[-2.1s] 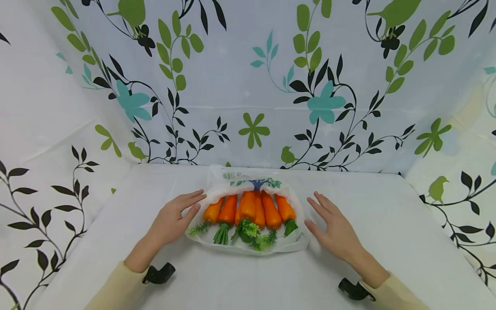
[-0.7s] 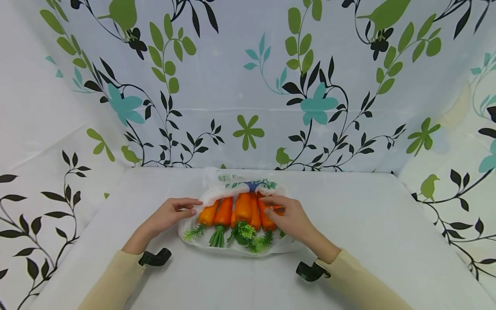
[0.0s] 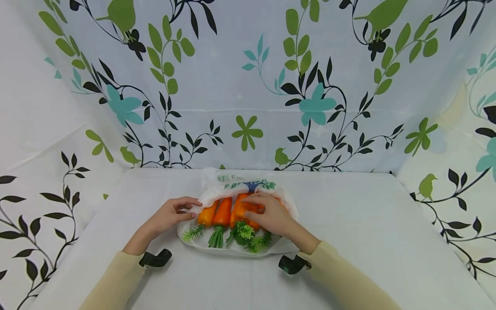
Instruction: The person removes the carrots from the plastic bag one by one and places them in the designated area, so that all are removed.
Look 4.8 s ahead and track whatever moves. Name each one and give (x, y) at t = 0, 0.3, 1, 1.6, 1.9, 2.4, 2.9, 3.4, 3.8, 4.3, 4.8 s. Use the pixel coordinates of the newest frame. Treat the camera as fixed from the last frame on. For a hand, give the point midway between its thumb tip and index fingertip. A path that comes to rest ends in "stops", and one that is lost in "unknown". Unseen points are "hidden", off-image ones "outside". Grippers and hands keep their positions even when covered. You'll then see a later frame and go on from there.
orange carrot with light green top: (241, 209) (241, 210) (240, 212) (243, 210) (245, 210) (249, 210) (254, 212) (262, 211) (272, 209) (289, 195) (307, 194)
right hand: (239, 207) (234, 209) (230, 213) (234, 210) (236, 210) (242, 210) (249, 213) (260, 214) (269, 212) (288, 199) (303, 194)

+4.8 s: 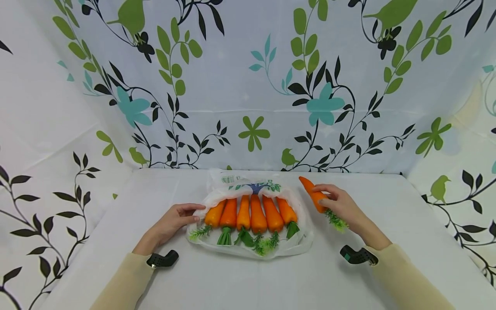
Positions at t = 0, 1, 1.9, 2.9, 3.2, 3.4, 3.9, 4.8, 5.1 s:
orange carrot with light green top: (315, 195) (313, 203) stops
right hand: (311, 195) (307, 206) (309, 206) (308, 202) (304, 201) (297, 202) (278, 208) (263, 217) (262, 221)

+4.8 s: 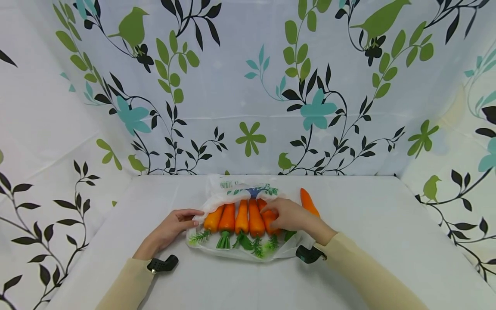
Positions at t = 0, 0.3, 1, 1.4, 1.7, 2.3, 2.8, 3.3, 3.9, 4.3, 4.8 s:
orange carrot with light green top: (269, 217) (268, 217) (265, 216) (263, 215) (263, 214) (260, 215) (270, 211) (288, 206) (319, 200) (329, 201) (332, 206)
right hand: (261, 220) (260, 224) (260, 223) (259, 217) (259, 214) (265, 215) (274, 212) (294, 208) (322, 202) (331, 204) (331, 209)

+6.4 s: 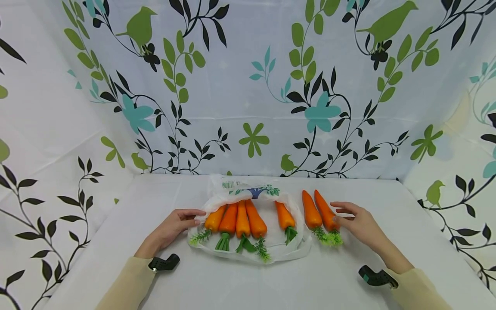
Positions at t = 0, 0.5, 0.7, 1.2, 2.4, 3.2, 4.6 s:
orange carrot with dark green leaves: (284, 216) (284, 216) (284, 216) (284, 216) (282, 216) (273, 216) (269, 216)
right hand: (327, 209) (317, 207) (312, 207) (297, 210) (271, 218) (264, 221) (264, 222)

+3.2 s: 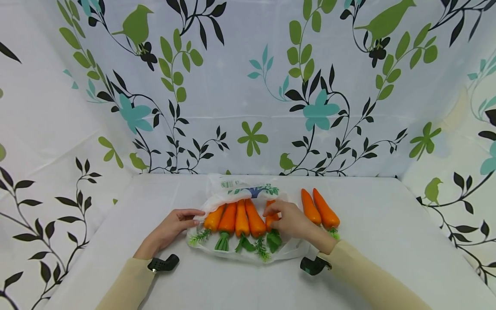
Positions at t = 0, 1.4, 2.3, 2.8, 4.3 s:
orange carrot with dark green leaves: (272, 215) (268, 215) (272, 215) (278, 213) (328, 204)
right hand: (264, 220) (264, 221) (268, 218) (276, 217) (326, 209)

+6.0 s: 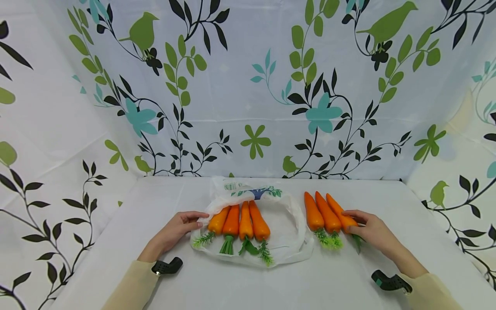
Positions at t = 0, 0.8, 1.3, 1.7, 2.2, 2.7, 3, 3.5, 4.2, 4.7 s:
right hand: (338, 221) (338, 211) (316, 211) (300, 214) (279, 219) (262, 224) (256, 229) (251, 233) (255, 230) (258, 226)

